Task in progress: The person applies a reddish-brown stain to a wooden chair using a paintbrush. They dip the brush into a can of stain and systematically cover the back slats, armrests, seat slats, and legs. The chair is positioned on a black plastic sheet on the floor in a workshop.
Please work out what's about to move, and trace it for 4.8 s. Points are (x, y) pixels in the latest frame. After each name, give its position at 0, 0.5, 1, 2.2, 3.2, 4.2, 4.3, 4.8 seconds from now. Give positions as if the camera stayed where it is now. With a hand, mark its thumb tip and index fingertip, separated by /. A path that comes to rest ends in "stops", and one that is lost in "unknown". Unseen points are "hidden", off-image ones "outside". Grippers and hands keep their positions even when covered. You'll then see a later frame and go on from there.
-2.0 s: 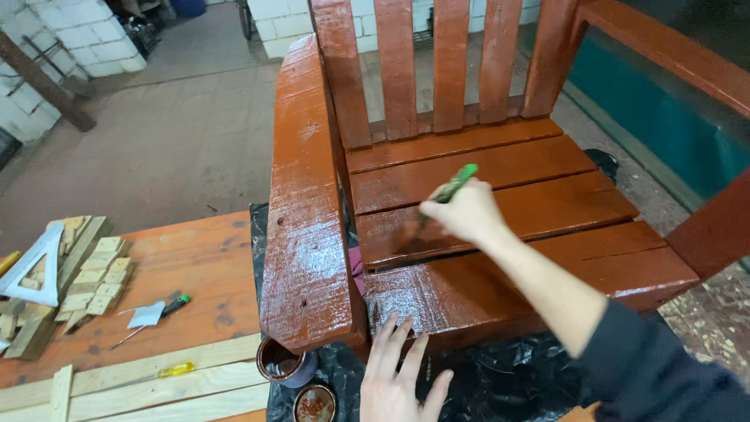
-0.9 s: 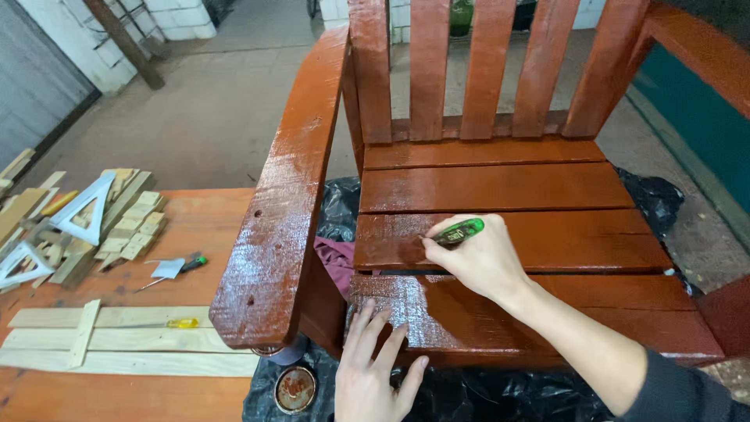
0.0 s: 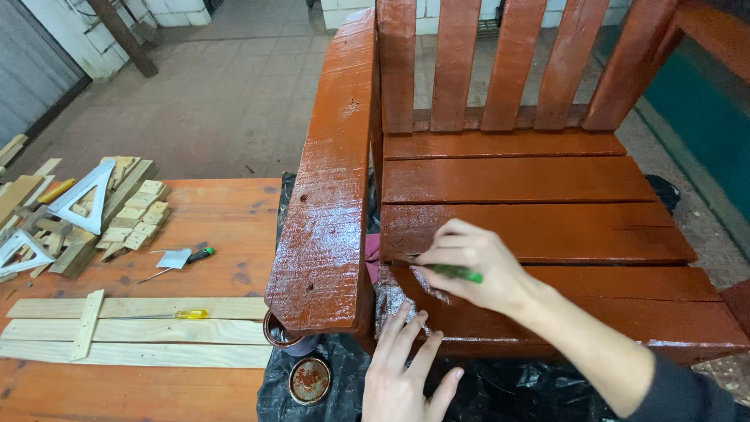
green-handled paintbrush: (434, 267) (439, 195) (536, 186) (449, 148) (517, 167) (448, 142) (418, 172) (431, 135)
left hand: (461, 366)/(441, 334) (470, 356)/(452, 322) (478, 341)/(459, 310) (463, 331)/(444, 305) (495, 333)/(474, 306) (449, 337)/(428, 311) (448, 340)/(426, 314) (465, 342)/(443, 317)
right hand: (418, 274)/(415, 268) (426, 202)/(429, 204) (520, 196)/(513, 208) (449, 154)/(461, 166) (536, 173)/(539, 179) (447, 132)/(449, 136) (419, 163)/(417, 160) (421, 136)/(424, 148)

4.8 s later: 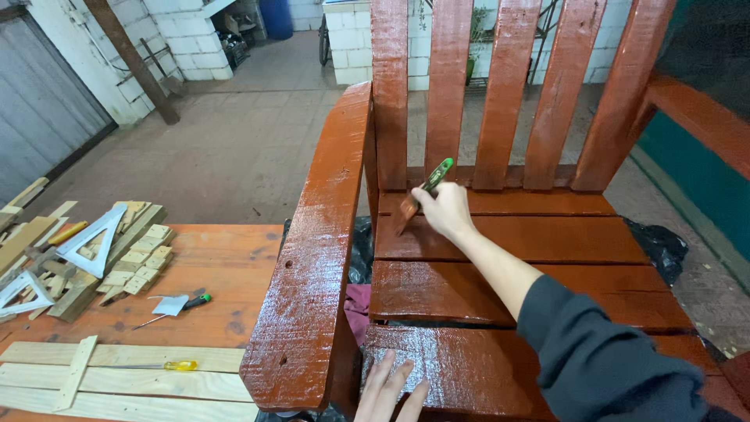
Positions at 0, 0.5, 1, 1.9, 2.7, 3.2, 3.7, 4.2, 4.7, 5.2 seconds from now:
green-handled paintbrush: (422, 195) (409, 209) (417, 187) (414, 212) (441, 207) (471, 214) (467, 221) (453, 194) (435, 223) (473, 194)
left hand: (451, 414)/(429, 385) (444, 406)/(436, 387) (426, 398)/(428, 389) (431, 398)/(436, 385) (437, 398)/(442, 389) (442, 394)/(446, 385) (448, 395)/(450, 387) (454, 405)/(446, 387) (456, 406)/(453, 393) (462, 411)/(450, 392)
right hand: (413, 195)/(416, 206) (389, 218)/(415, 232) (412, 188)/(412, 186) (413, 217)/(409, 209) (434, 211)/(432, 200) (463, 215)/(461, 207) (460, 225)/(458, 216) (441, 195)/(448, 207) (422, 230)/(435, 241) (468, 194)/(465, 194)

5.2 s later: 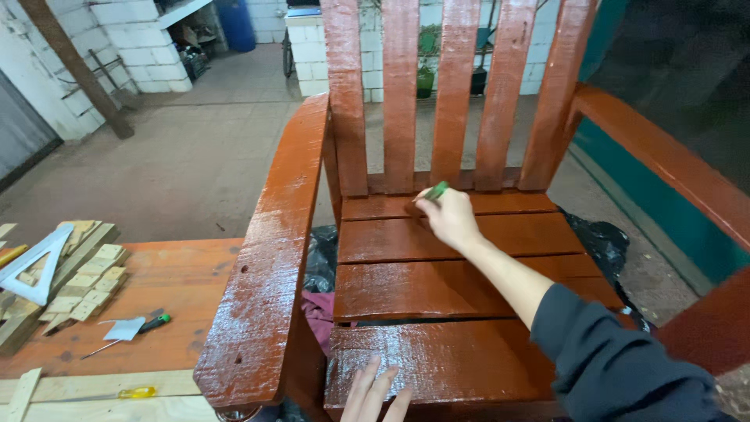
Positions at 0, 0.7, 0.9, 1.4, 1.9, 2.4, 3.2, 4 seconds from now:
green-handled paintbrush: (429, 198) (433, 218) (449, 210) (448, 211) (450, 197) (455, 208) (459, 221) (469, 218)
left hand: (423, 404)/(412, 388) (465, 367)/(424, 320) (467, 360)/(422, 307) (461, 371)/(412, 314) (460, 382)/(411, 322) (463, 363)/(425, 318) (487, 363)/(446, 311) (494, 363)/(446, 309)
right hand: (424, 198)/(422, 198) (419, 228)/(416, 225) (440, 214)/(436, 210) (432, 224)/(432, 230) (444, 200)/(441, 199) (439, 217)/(443, 220) (450, 233)/(446, 231) (461, 226)/(458, 225)

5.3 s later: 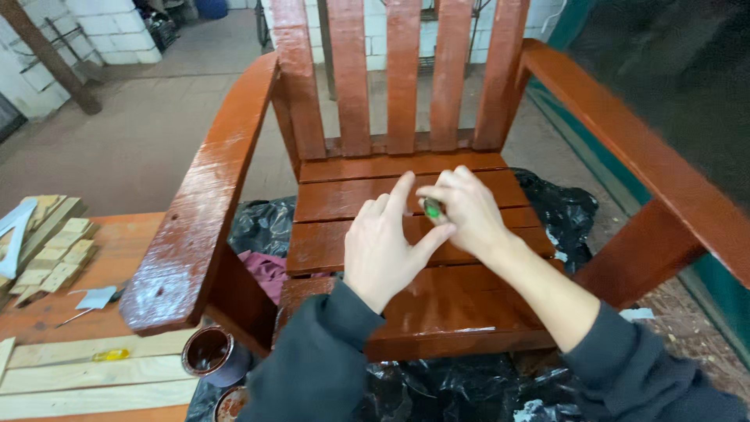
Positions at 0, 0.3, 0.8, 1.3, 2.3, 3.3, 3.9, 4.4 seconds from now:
green-handled paintbrush: (430, 207) (446, 218) (424, 132) (395, 123) (440, 183) (472, 192) (522, 193) (513, 213)
left hand: (450, 227)/(405, 179) (452, 225)/(452, 207) (436, 136)/(423, 136) (417, 130)/(405, 125) (423, 250)/(400, 226) (444, 250)/(418, 228) (435, 276)/(409, 248) (440, 292)/(414, 259)
right hand: (434, 203)/(424, 197) (457, 232)/(453, 230) (353, 370)/(378, 373) unknown

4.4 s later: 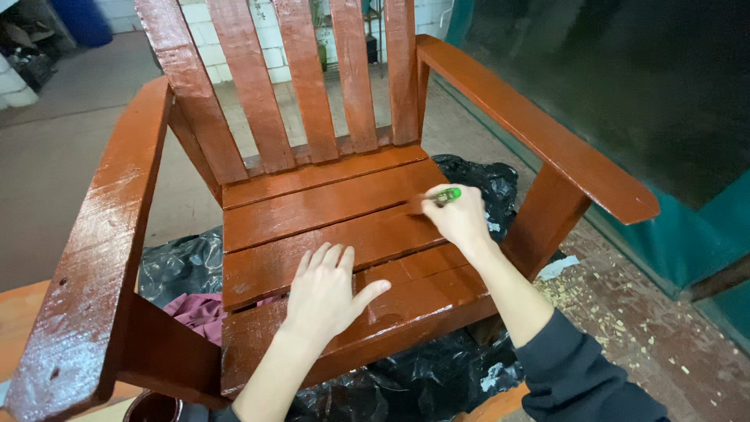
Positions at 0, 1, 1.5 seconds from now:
green-handled paintbrush: (437, 198) (425, 158) (441, 160)
left hand: (385, 288)/(355, 261) (391, 265)/(363, 240) (389, 251)/(357, 227)
right hand: (424, 208)/(420, 202) (433, 169)/(440, 171) (424, 149)/(426, 160)

